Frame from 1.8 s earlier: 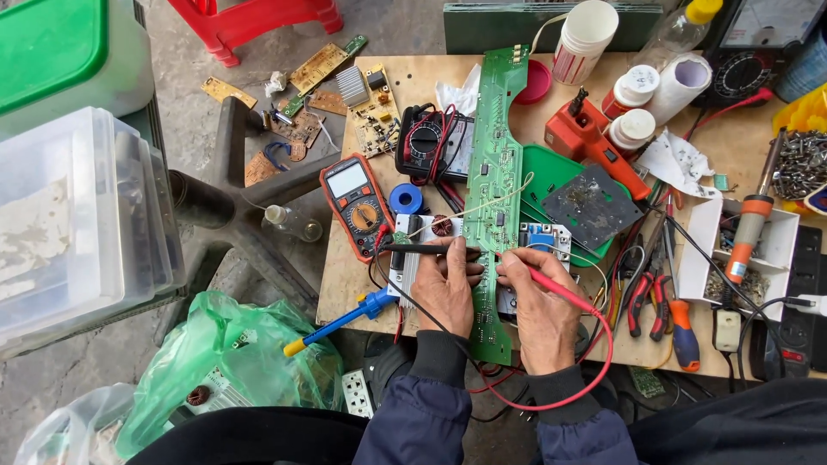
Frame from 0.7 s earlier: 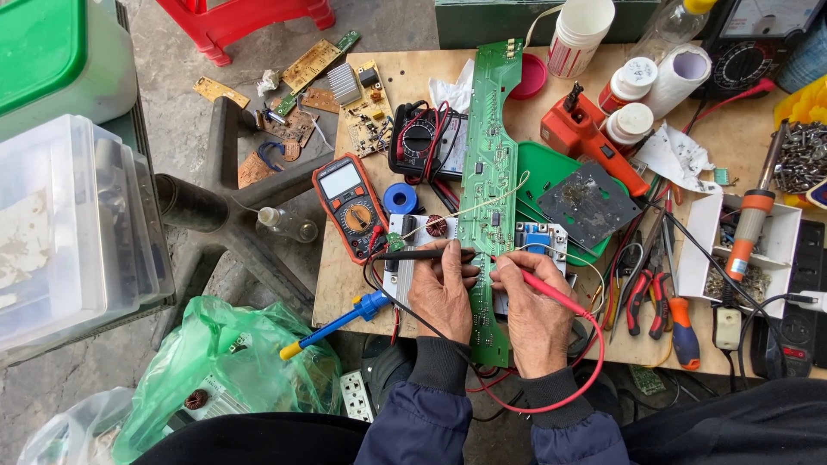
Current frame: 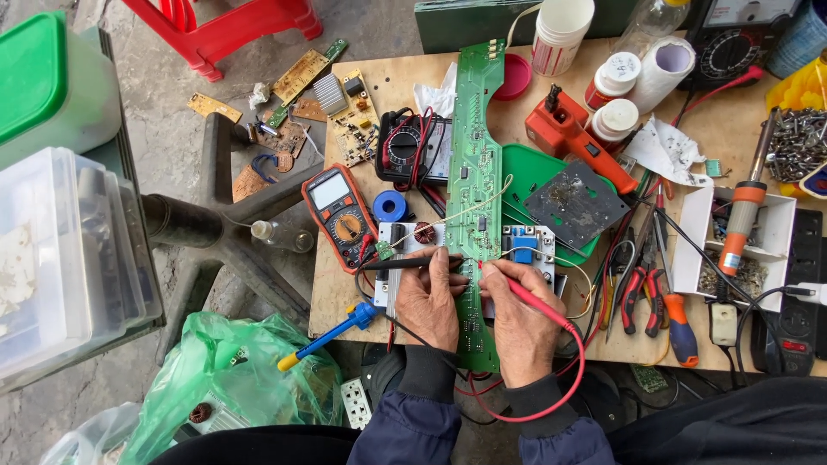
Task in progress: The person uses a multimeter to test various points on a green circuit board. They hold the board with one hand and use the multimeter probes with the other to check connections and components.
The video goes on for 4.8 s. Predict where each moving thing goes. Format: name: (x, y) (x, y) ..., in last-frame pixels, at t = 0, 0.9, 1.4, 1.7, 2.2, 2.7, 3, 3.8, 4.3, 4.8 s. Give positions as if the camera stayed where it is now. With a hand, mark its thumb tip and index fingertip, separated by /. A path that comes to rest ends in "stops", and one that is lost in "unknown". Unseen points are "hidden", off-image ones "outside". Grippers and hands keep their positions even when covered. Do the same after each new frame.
long green circuit board: (474, 204) (474, 204) (474, 204) (469, 205) (471, 245) (464, 304) (464, 309) (456, 285) (466, 284) (432, 279)
black multimeter probe: (411, 262) (406, 262) (372, 284) (380, 308) (366, 362) (365, 404) (372, 387) (430, 365) (386, 297) (382, 330)
red multimeter probe: (527, 296) (526, 298) (531, 328) (472, 292) (498, 364) (506, 433) outside (741, 342) (485, 265) (456, 319)
left hand: (439, 255)/(443, 252) (435, 255)/(438, 256) (382, 271)/(397, 266) (400, 303)/(421, 307) (389, 358)/(415, 356) (386, 382)/(393, 364) (392, 364)/(412, 347) (457, 344)/(487, 350) (401, 273)/(405, 257) (390, 288)/(403, 266)
right hand: (486, 268)/(489, 265) (485, 270)/(485, 268) (500, 306)/(487, 310) (446, 307)/(476, 332) (450, 377)/(460, 365) (490, 439)/(486, 445) (558, 437)/(558, 370) (685, 290)/(709, 249) (462, 253)/(461, 230) (424, 317)/(427, 283)

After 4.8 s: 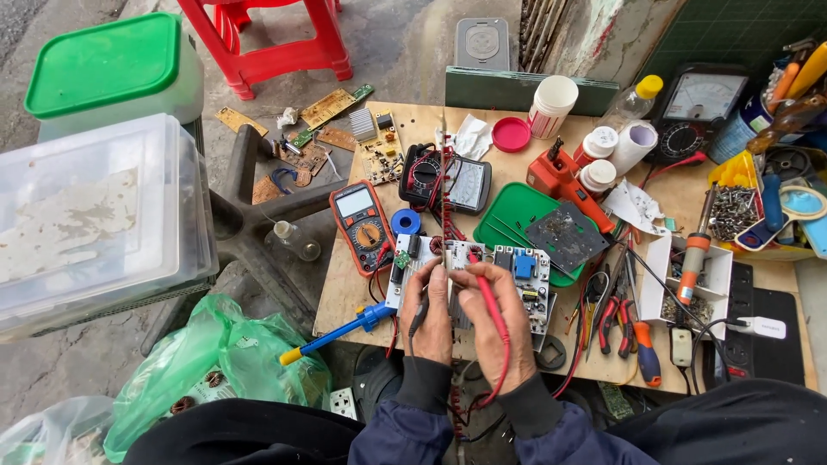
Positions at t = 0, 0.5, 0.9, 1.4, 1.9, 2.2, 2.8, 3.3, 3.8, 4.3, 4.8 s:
long green circuit board: (448, 287) (440, 298) (436, 298) (430, 312) (434, 314) (435, 313) (435, 319) (481, 307) (476, 318) (482, 322) (480, 327)
black multimeter probe: (421, 310) (401, 315) (399, 322) (374, 327) (373, 326) (374, 327) (385, 341) (460, 368) (419, 344) (437, 345) (425, 340)
red multimeter probe: (490, 301) (486, 302) (485, 305) (502, 294) (579, 288) (579, 291) (482, 300) (524, 331) (512, 334) (518, 334) (539, 330)
left hand: (437, 271)/(441, 261) (422, 281)/(425, 274) (417, 288)/(420, 278) (395, 286)/(413, 279) (401, 284)/(406, 289) (403, 288)/(406, 285) (407, 302)/(405, 293) (476, 344)/(476, 316) (444, 305)/(442, 299) (466, 310)/(450, 296) (456, 320)/(454, 307)
right hand: (465, 296)/(466, 272) (468, 299)/(469, 273) (464, 302)/(466, 276) (473, 284)/(471, 264) (548, 277)/(559, 255) (548, 280)/(556, 258) (448, 297)/(454, 269) (493, 313)/(499, 295) (484, 314)/(492, 301) (498, 319)/(505, 298) (522, 319)/(516, 302)

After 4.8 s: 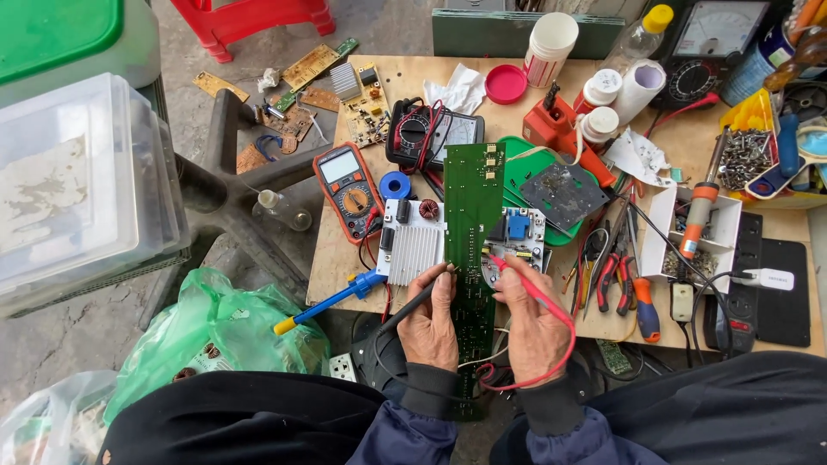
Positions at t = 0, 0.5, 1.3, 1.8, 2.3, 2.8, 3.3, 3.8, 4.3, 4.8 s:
long green circuit board: (473, 287) (479, 301) (475, 298) (461, 303) (458, 294) stops
black multimeter probe: (413, 302) (413, 284) (417, 283) (402, 289) (401, 294) stops
red multimeter probe: (530, 287) (535, 285) (536, 280) (509, 288) (496, 307) stops
left hand: (444, 281)/(443, 267) (445, 268)/(447, 259) (449, 267)/(449, 259) (424, 272)/(430, 267) (416, 281)/(426, 279) (420, 282)/(427, 280) stops
right hand: (511, 276)/(506, 259) (516, 273)/(507, 265) (506, 267)/(504, 264) (475, 276)/(478, 272) (470, 291)/(468, 282) stops

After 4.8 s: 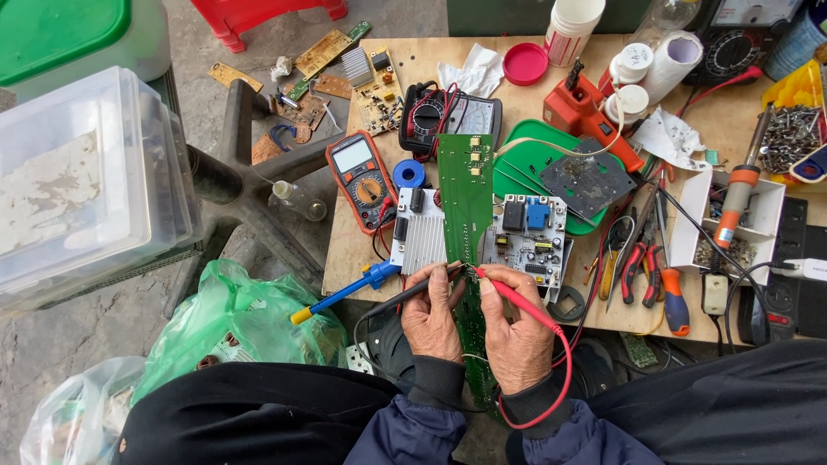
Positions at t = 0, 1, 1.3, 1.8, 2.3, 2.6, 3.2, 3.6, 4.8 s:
long green circuit board: (472, 284) (468, 274) (470, 268) (468, 260) (469, 260) (468, 262) (465, 263) (464, 263) (466, 274)
red multimeter probe: (516, 298) (503, 307) (500, 315) (499, 317) (497, 317) (500, 313) (502, 310) (500, 309) (518, 294)

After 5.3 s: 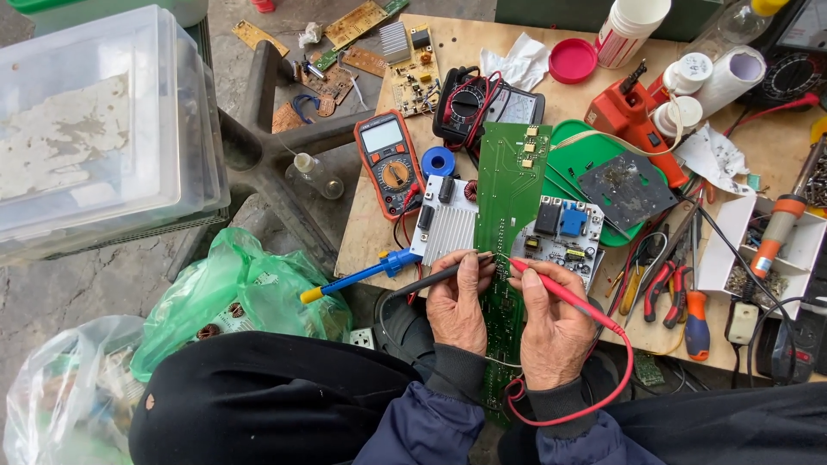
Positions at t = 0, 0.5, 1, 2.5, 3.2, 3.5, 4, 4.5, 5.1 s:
long green circuit board: (503, 274) (502, 272) (503, 270) (534, 250) (533, 248) (532, 249) (515, 262) (511, 269) (508, 264)
black multimeter probe: (442, 275) (443, 273) (445, 272) (462, 264) (461, 264) (460, 265) (450, 263) stops
red multimeter probe: (563, 293) (563, 291) (561, 293) (580, 293) (589, 289) (588, 287) (575, 285) (570, 287) (567, 284)
right hand: (529, 276)/(532, 267) (529, 275)/(532, 268) (528, 275)/(530, 268) (557, 270)/(555, 258) (566, 267)/(564, 253) (564, 266)/(558, 253) (542, 268)/(542, 258) stops

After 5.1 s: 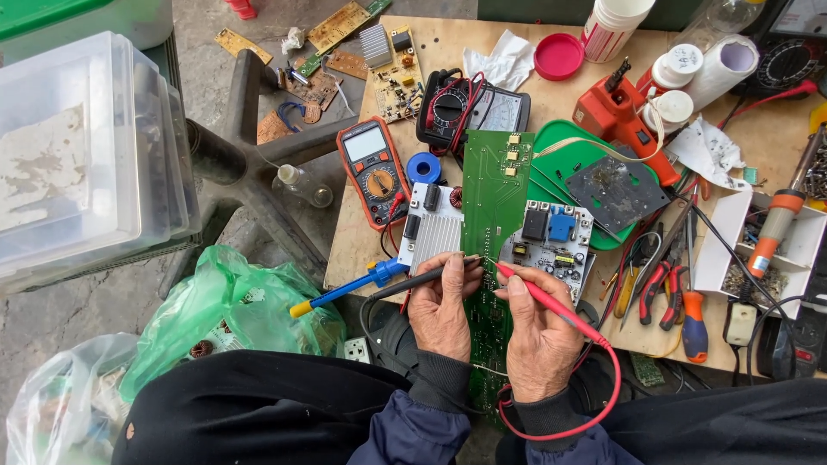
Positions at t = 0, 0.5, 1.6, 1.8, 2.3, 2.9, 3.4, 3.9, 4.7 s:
long green circuit board: (488, 279) (489, 280) (489, 276) (488, 278) (488, 277) (489, 275) (489, 273) (506, 259) (524, 254)
black multimeter probe: (428, 276) (428, 276) (429, 274) (427, 274) (427, 272) (428, 271) (428, 271) (446, 261) (446, 260)
red multimeter probe: (548, 300) (547, 299) (551, 299) (549, 296) (550, 295) (548, 296) (543, 307) (534, 305) (580, 300)
left hand: (455, 262)/(461, 258) (455, 261)/(461, 258) (455, 260)/(461, 257) (452, 260)/(458, 256) (451, 257)/(458, 254) (456, 255)/(461, 253) (459, 253)/(466, 251) (465, 251)/(472, 250) (467, 247)/(471, 248)
right hand: (515, 284)/(517, 273) (514, 282)/(515, 272) (516, 280)/(519, 270) (514, 278)/(517, 268) (515, 277)/(518, 265) (512, 276)/(514, 264) (507, 280)/(509, 265) (514, 279)/(515, 265) (557, 274)/(555, 261)

